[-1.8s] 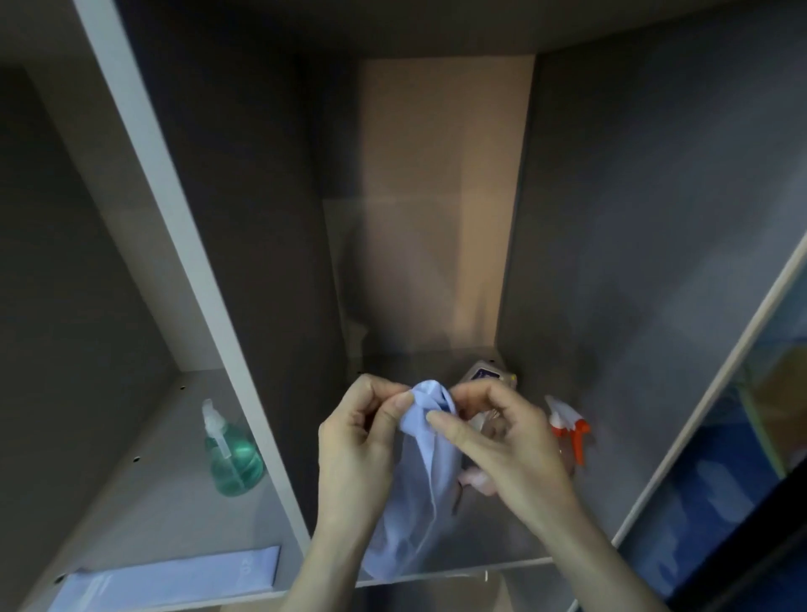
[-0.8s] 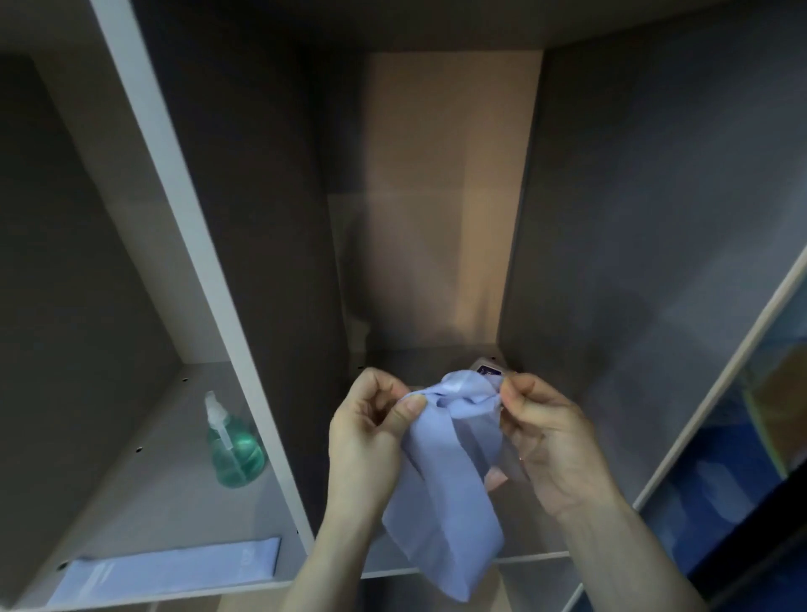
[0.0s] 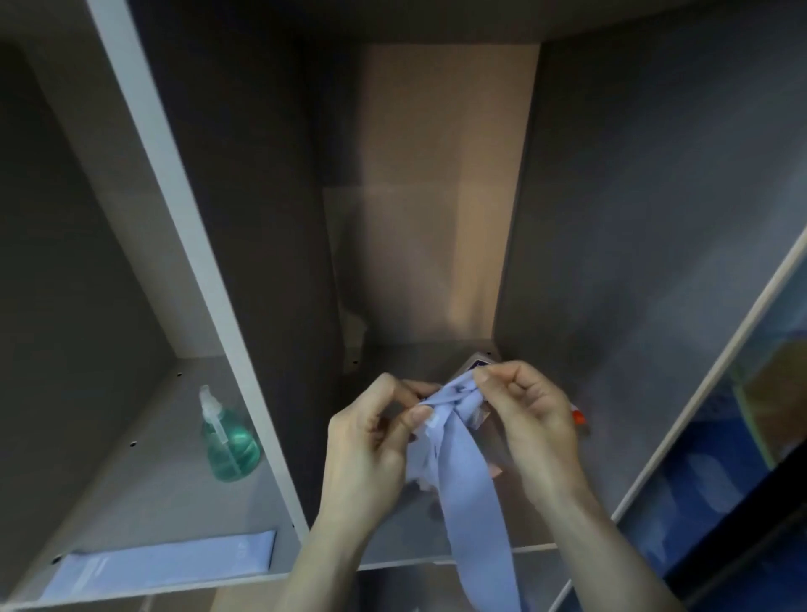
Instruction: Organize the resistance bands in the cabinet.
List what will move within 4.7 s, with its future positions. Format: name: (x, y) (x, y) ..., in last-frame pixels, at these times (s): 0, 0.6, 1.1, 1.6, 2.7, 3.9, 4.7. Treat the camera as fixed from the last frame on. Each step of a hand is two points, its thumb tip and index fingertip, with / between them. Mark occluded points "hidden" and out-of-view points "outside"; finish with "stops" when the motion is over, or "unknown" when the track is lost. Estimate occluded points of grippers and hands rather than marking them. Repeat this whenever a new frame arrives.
lavender resistance bands: (459, 473) (425, 486) (450, 420) (472, 452) (454, 434) (423, 401) (417, 422)
left hand: (425, 408)/(420, 420) (446, 411)/(439, 409) (361, 395)/(370, 411) (410, 377)/(393, 407) (394, 427)/(391, 415) (404, 300)/(418, 290) (383, 351)/(369, 387)
right hand: (475, 374)/(471, 385) (441, 398)/(449, 381) (574, 340)/(566, 357) (518, 348)/(515, 346) (507, 313)/(504, 281) (428, 458)/(432, 461) (490, 409)/(472, 362)

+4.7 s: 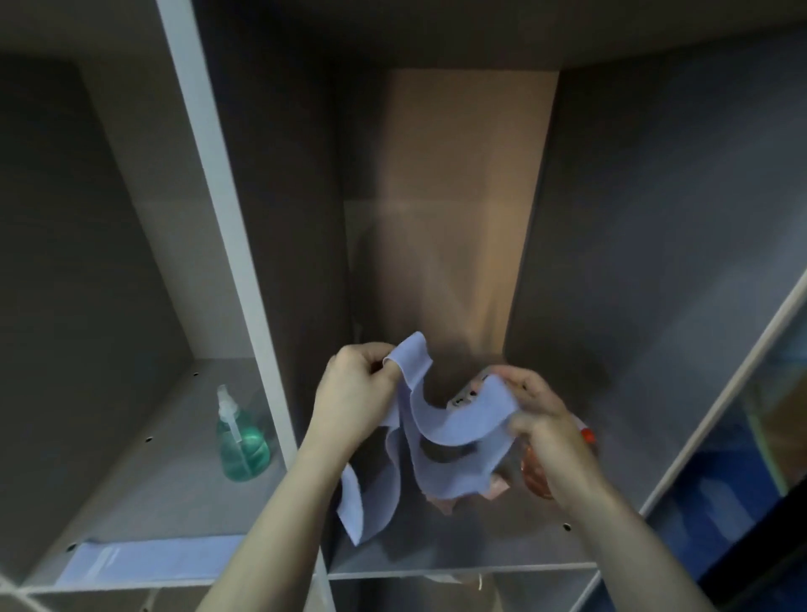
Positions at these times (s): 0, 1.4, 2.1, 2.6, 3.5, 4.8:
lavender resistance bands: (429, 429) (455, 458) (433, 441) (443, 435) (449, 436) (487, 428)
left hand: (399, 359)/(384, 392) (420, 392)/(449, 366) (417, 360)/(438, 348) (442, 368)/(440, 342) (449, 365)/(430, 371) (459, 526)/(470, 504)
right hand: (500, 420)/(483, 373) (474, 360)/(474, 355) (478, 354)/(477, 354) (465, 366)/(462, 367) (472, 362)/(451, 364) (550, 319)/(549, 332)

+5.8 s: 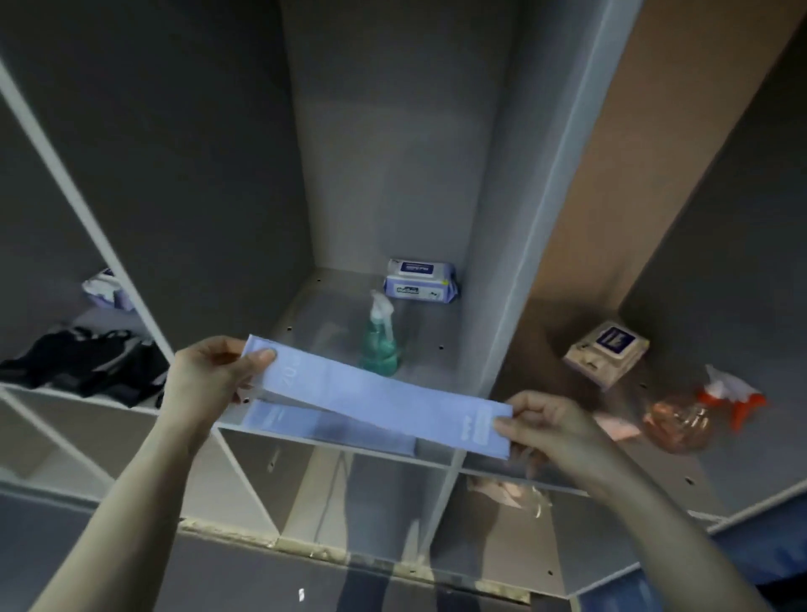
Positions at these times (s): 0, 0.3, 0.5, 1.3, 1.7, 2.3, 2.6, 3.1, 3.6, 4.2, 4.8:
lavender resistance bands: (376, 397) (329, 408) (335, 421) (334, 433) (337, 431) (319, 427) stops
pink resistance band: (614, 427) (614, 427) (614, 427) (614, 427) (614, 427) (614, 427) (614, 427) (608, 396) (633, 363) (682, 397) (665, 373)
left hand: (272, 352)/(262, 359) (236, 377)/(224, 389) (252, 398)/(241, 405) (252, 400)/(245, 412) (272, 393)/(267, 381) (501, 449)/(511, 443) (553, 451)/(566, 438) (620, 404)/(594, 373) (661, 366)/(645, 383) (782, 390)/(762, 421) (706, 353)/(696, 397)
right hand: (494, 427)/(498, 426) (420, 421)/(416, 424) (418, 428)/(414, 432) (410, 433)/(414, 439) (399, 433)/(411, 431) (555, 477)/(558, 460) (604, 457)/(600, 448) (659, 381)/(647, 373) (736, 339)/(752, 362) (732, 341)/(705, 372) (768, 344)/(758, 350)

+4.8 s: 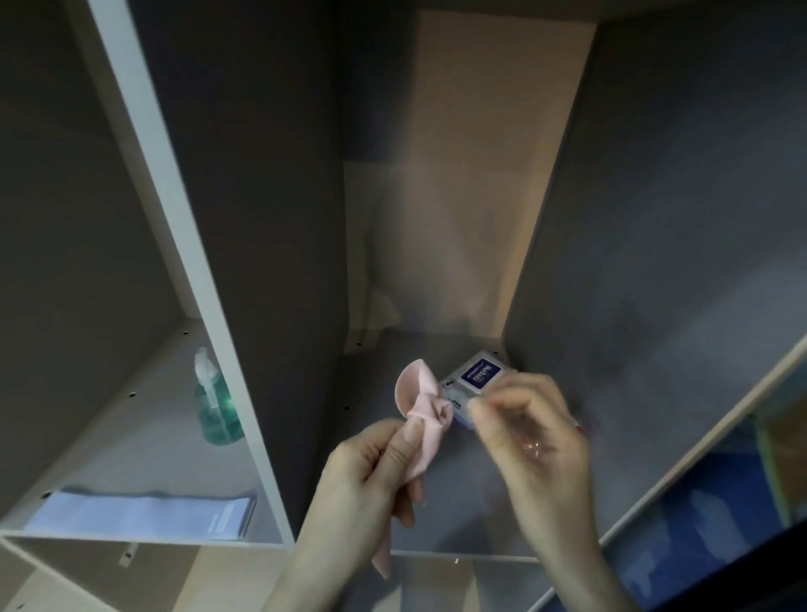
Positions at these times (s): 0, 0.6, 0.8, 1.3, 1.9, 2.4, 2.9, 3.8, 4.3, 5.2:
pink resistance band: (422, 435) (421, 482) (424, 498) (443, 519) (431, 494) (442, 500) (409, 510) (426, 491) (445, 488) (412, 530)
left hand: (422, 419)/(425, 469) (423, 438)/(425, 418) (415, 445)/(413, 442) (417, 449)/(411, 446) (387, 436)/(396, 444) (426, 447)/(422, 435) (379, 408)/(381, 427) (384, 398)/(403, 363) (427, 435)/(432, 411) (405, 405)/(421, 435)
right hand: (470, 406)/(476, 410) (434, 444)/(433, 446) (431, 451)/(440, 463) (442, 432)/(449, 460) (451, 453)/(443, 480) (451, 438)/(452, 440) (429, 465)/(437, 476) (437, 480)/(471, 484) (422, 460)/(446, 463) (412, 467)/(429, 464)

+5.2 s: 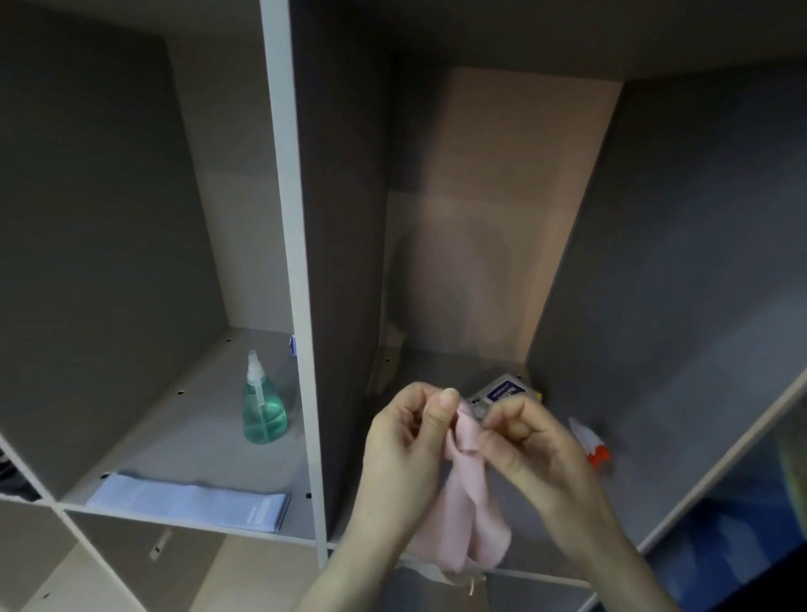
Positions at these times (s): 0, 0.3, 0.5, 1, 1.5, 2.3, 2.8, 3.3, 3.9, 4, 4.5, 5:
pink resistance band: (463, 498) (473, 470) (472, 444) (504, 425) (507, 429) (493, 415) (479, 491) (460, 460) (498, 409) (499, 409) (510, 400) (497, 387)
left hand: (459, 393)/(470, 421) (444, 383)/(460, 410) (427, 360)/(438, 398) (455, 380)/(430, 360) (535, 439)/(519, 376) (470, 375)/(474, 402) (493, 429)/(495, 428) (482, 422)/(479, 422) (485, 467)/(474, 421) (480, 457)/(473, 412) (458, 453)/(442, 442) (397, 399)/(393, 409)
right hand: (467, 442)/(479, 443) (480, 431)/(492, 445) (512, 422)/(518, 427) (539, 402)/(531, 384) (522, 377)/(520, 394) (496, 416)/(505, 378) (495, 429)/(477, 391) (465, 432)/(463, 405) (552, 309)/(546, 319) (570, 313)/(564, 324) (624, 299)/(624, 308) (617, 321)/(618, 334)

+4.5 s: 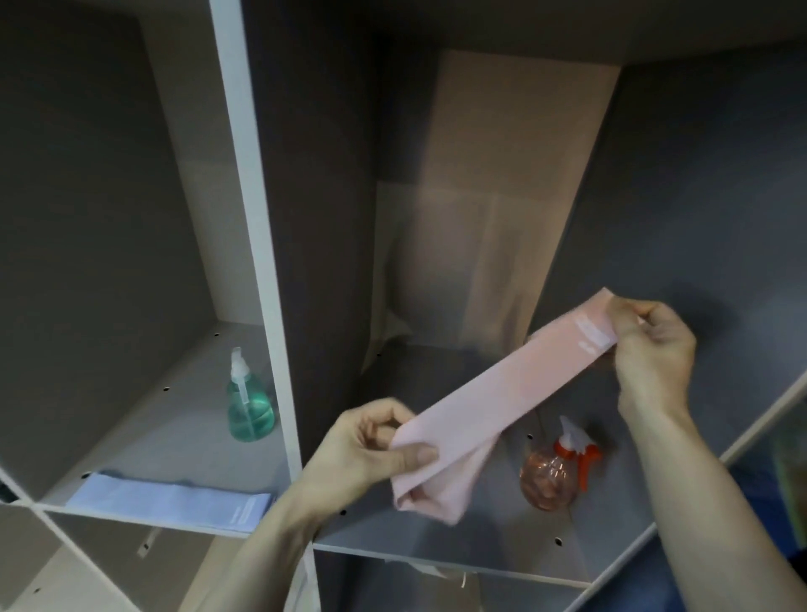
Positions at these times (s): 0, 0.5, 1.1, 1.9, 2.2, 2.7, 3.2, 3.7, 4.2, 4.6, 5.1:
pink resistance band: (494, 404) (483, 393) (501, 437) (328, 516) (197, 542) (76, 486) (160, 445) (174, 455) (6, 461) stops
left hand: (438, 460)/(422, 449) (368, 409)/(365, 418) (368, 441)/(343, 471) (178, 517)/(176, 509) (74, 526)/(74, 509) (15, 464)/(19, 457) (110, 433)/(119, 421) (117, 439)/(122, 429) (73, 406)/(61, 392) outside outside
right hand: (617, 297)/(616, 307) (609, 319)/(610, 334) (650, 358)/(646, 365) (478, 499)/(471, 484) (362, 543)/(363, 537) (236, 504)/(225, 503) (278, 464)/(268, 465) (289, 467)/(293, 466) (181, 431)/(175, 426) (44, 449)/(37, 446) outside

